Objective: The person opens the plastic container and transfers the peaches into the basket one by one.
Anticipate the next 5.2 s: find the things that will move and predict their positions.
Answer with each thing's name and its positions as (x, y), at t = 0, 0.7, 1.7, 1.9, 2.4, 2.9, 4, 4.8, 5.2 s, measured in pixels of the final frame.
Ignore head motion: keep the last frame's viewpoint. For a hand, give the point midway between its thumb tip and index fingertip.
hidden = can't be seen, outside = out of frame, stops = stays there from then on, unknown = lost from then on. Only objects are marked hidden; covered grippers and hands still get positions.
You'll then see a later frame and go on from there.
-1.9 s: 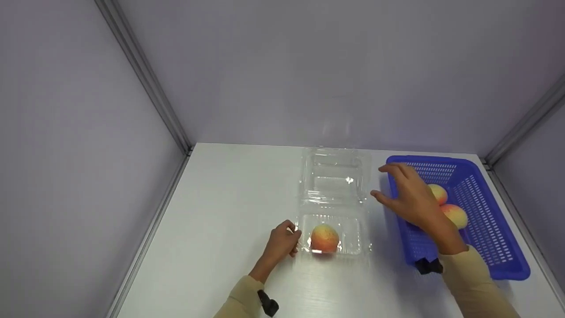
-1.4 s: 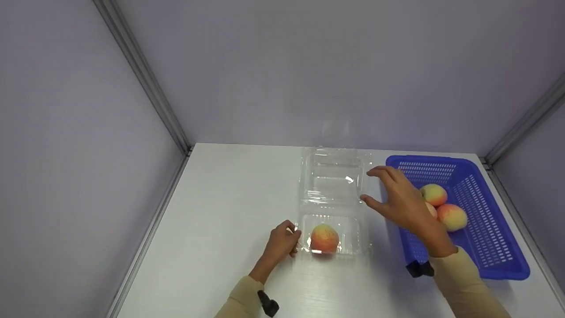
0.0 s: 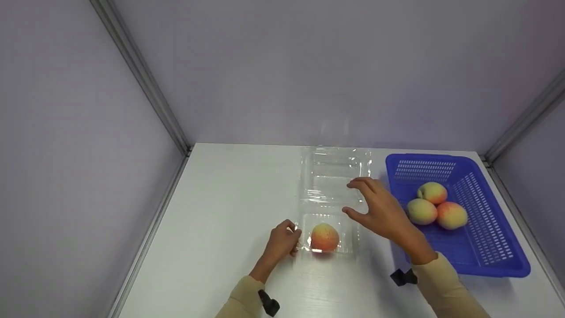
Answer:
right hand: (346, 196) (337, 205) (323, 217) (321, 222) (315, 232) stops

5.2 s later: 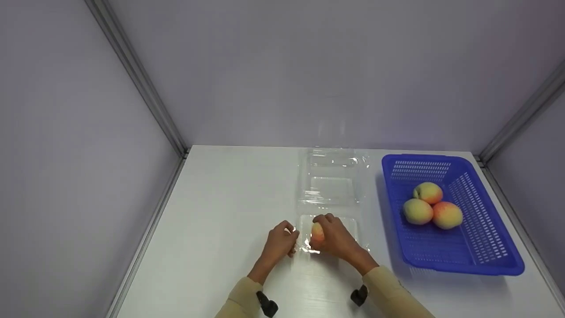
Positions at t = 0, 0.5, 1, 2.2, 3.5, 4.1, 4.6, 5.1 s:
red and yellow peach: (324, 234) (325, 234) (326, 233) (327, 231) (341, 225) (353, 221) (366, 218) (377, 214)
right hand: (313, 230) (315, 231) (315, 230) (316, 227) (331, 223) (343, 218) (355, 214) (365, 211)

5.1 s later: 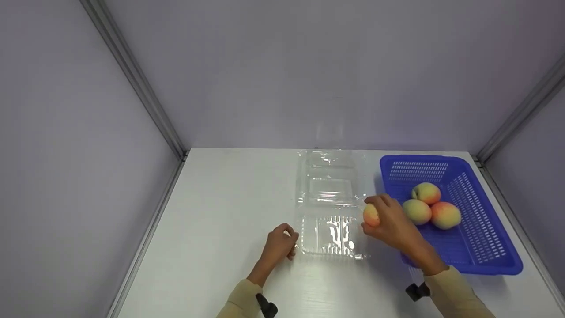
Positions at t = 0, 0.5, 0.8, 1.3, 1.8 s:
red and yellow peach: (375, 215) (385, 212) (391, 210) (400, 204) (406, 197)
right hand: (364, 212) (374, 209) (380, 207) (390, 202) (396, 195)

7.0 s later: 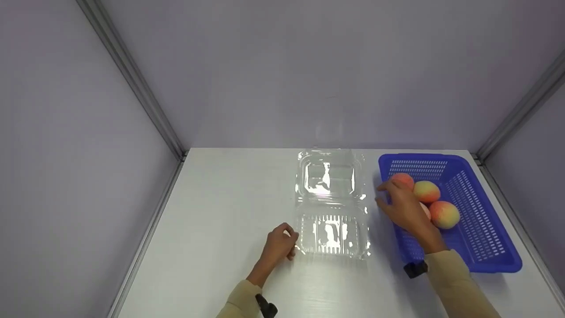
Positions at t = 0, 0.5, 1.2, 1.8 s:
right hand: (377, 193) (365, 203) (360, 207) (363, 204)

